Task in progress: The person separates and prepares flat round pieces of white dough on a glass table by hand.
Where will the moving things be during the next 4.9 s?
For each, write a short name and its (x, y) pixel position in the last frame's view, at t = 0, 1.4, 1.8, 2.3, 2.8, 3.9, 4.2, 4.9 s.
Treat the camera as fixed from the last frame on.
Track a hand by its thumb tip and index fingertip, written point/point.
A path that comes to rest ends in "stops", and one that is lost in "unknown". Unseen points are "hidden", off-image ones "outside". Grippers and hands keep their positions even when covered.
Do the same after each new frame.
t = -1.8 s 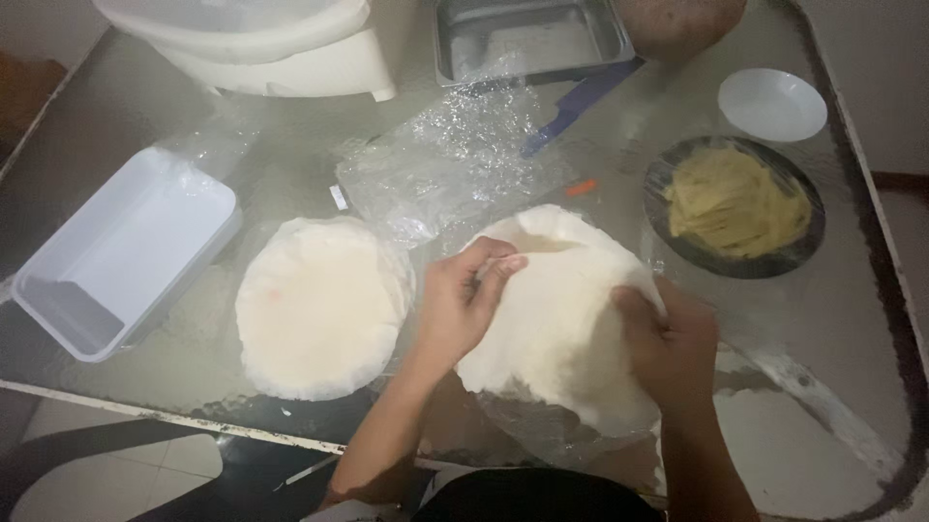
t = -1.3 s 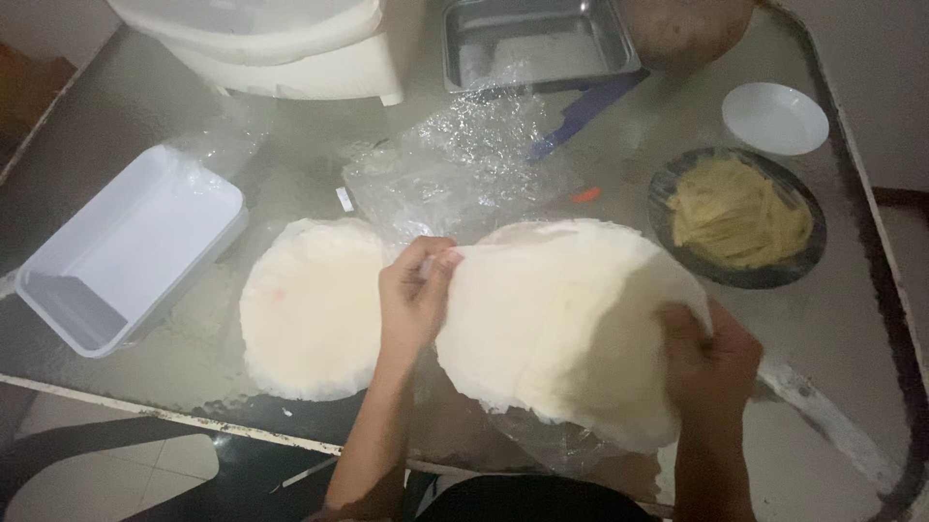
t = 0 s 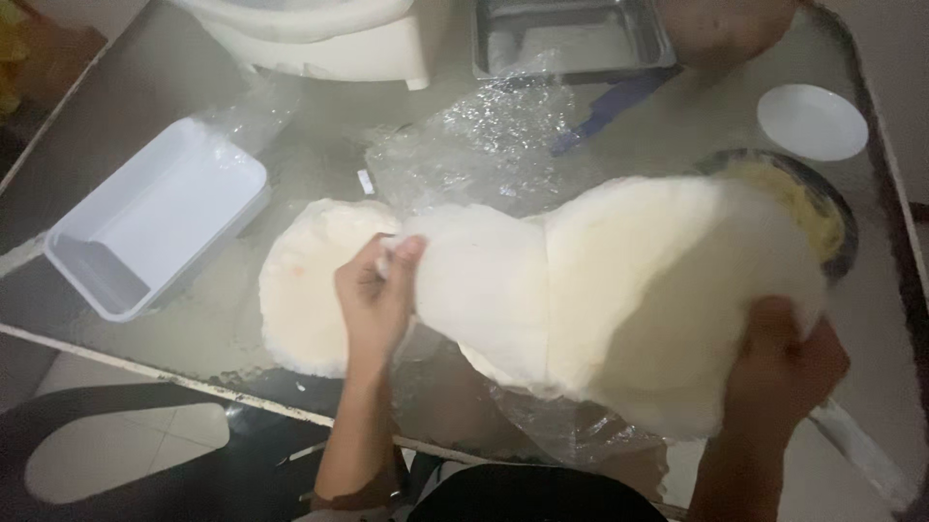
bunch of round white dough wrappers: (675, 297) (677, 298) (616, 274) (599, 275) (590, 282) (591, 276) (597, 275) (592, 317)
thin round white dough wrapper: (476, 290) (354, 279) (328, 281) stops
left hand: (414, 245)/(420, 263) (291, 239)/(280, 237) (455, 261)/(450, 247) (593, 332)/(572, 276) (578, 315)/(578, 290) (581, 284)/(565, 305) (552, 268)/(546, 293) (600, 268)/(592, 260)
right hand: (774, 295)/(753, 312) (749, 308)/(740, 327) (655, 273)/(646, 277) (612, 267)/(611, 249) (603, 289)/(613, 268) (614, 281)/(611, 278) (642, 272)/(642, 282) (614, 287)/(632, 276)

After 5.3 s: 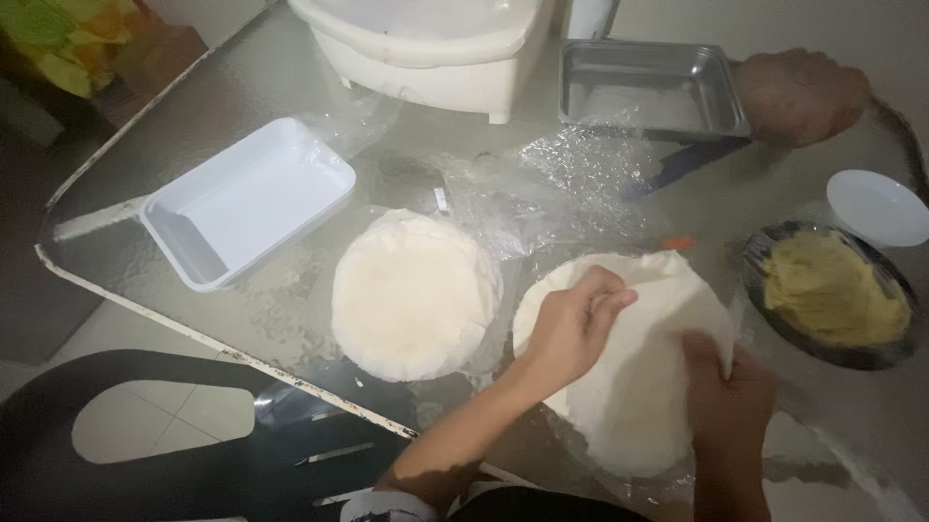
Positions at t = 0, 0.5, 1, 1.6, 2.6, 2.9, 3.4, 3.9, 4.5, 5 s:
bunch of round white dough wrappers: (646, 362) (651, 363) (662, 390) (642, 356) (647, 362) (689, 347) (727, 348) (735, 385) (647, 323) (643, 322)
thin round white dough wrapper: hidden hidden hidden hidden (604, 339) (581, 329) (529, 310) (414, 297) (435, 301) (435, 301)
left hand: (629, 298)/(618, 293) (610, 294)/(603, 284) (665, 322)/(654, 308) (591, 291)/(580, 281) (590, 283)/(587, 284) (535, 267)/(537, 273) (442, 254)/(444, 258) (358, 263)/(345, 263) (606, 359)/(598, 307) (652, 371)/(636, 330)
right hand: (693, 339)/(687, 341) (688, 354)/(680, 353) (676, 351)/(683, 337) (694, 353)/(696, 349) (724, 337)/(717, 359) (776, 353)/(759, 375) (829, 365)/(800, 378) (788, 344)/(778, 350) (687, 305)/(666, 306) (651, 348)/(644, 340)

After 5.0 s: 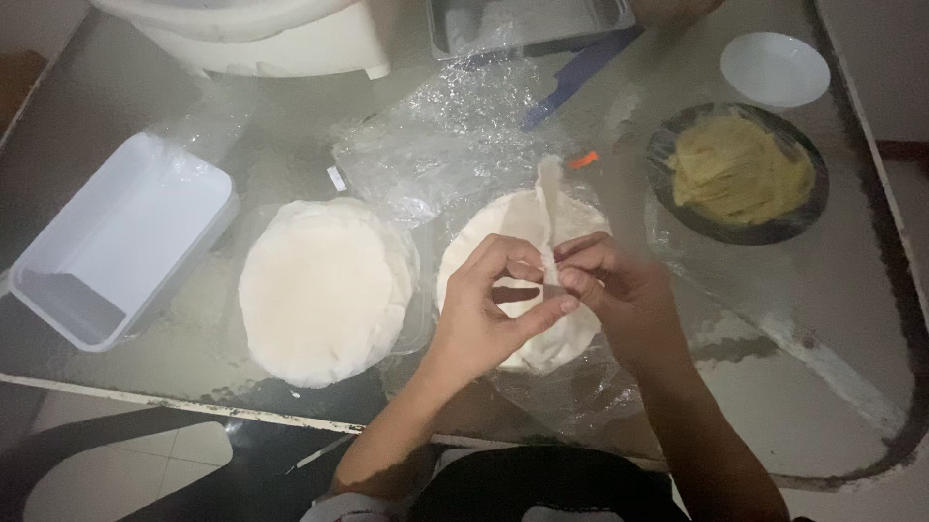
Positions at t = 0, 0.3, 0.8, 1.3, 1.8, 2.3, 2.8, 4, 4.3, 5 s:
bunch of round white dough wrappers: (550, 254) (538, 278) (553, 275) (564, 297) (550, 297) (529, 318) (546, 327) (606, 323) (590, 269) (544, 256)
thin round white dough wrapper: hidden hidden hidden hidden (525, 297) (500, 318) (513, 327) (500, 316) (393, 249) (326, 290)
left hand: (566, 303)/(544, 264) (526, 268)/(532, 269) (542, 285)/(546, 285) (543, 303)/(543, 303) (525, 289)/(531, 304) (522, 275)/(520, 261) (522, 262)/(522, 256) (475, 232)/(488, 227) (279, 213)/(294, 217) (482, 293)/(472, 285)
right hand: (564, 279)/(558, 271) (553, 292)/(548, 286) (555, 287)/(557, 287) (565, 278)/(559, 287) (583, 285)/(570, 304) (551, 323)/(569, 321) (584, 268)/(592, 289) (626, 255)/(622, 262) (660, 229)/(648, 231) (604, 204)/(518, 233)

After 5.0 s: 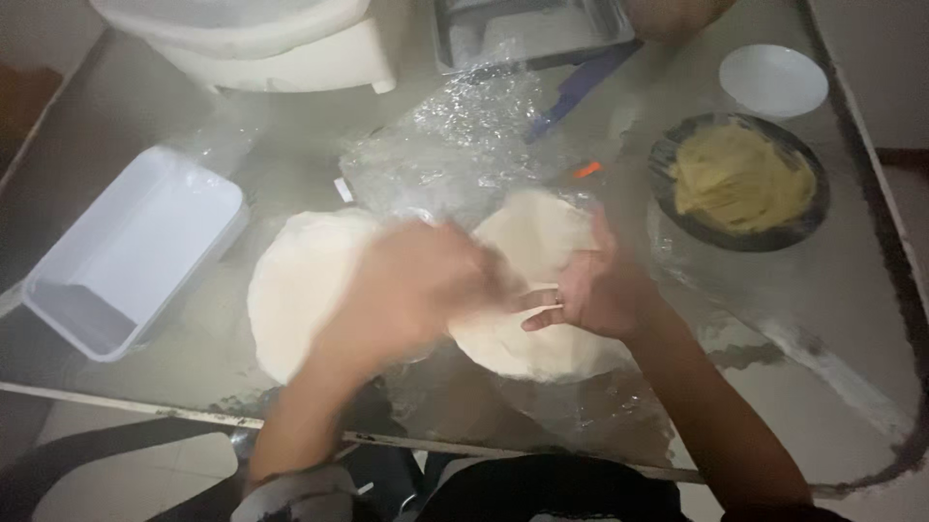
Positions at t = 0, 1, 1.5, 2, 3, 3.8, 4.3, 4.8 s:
bunch of round white dough wrappers: (549, 261) (564, 311) (551, 317) (563, 312) (557, 295) (570, 293) (557, 283) (557, 308)
left hand: (487, 297)/(478, 289) (576, 305)/(558, 276) (561, 291)/(557, 284) (559, 307)/(555, 300) (531, 291)/(520, 299) (573, 308)/(556, 269) (518, 268)/(518, 267) (548, 283)/(544, 276)
right hand: (609, 209)/(524, 238) (587, 274)/(577, 284) (572, 304)/(568, 301) (573, 301)/(587, 321) (576, 322)/(602, 340) (573, 294)/(573, 280) (600, 271)/(596, 267) (570, 286)/(575, 267)

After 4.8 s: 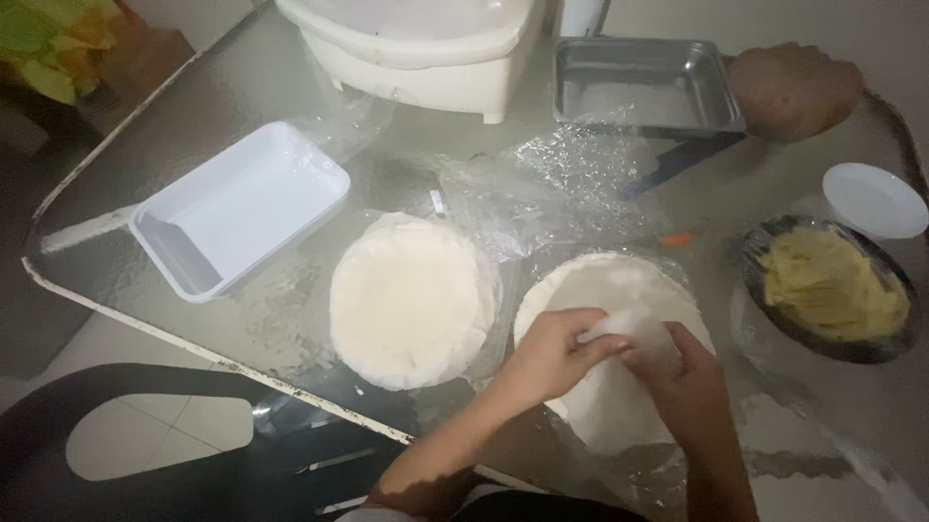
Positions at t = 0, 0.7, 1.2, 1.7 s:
left hand: (619, 343)/(612, 335) (611, 335)/(596, 317) (611, 309)/(601, 311) (641, 370)/(626, 346)
right hand: (631, 351)/(637, 333) (635, 361)/(633, 356) (659, 347)/(662, 351) (647, 342)/(647, 346)

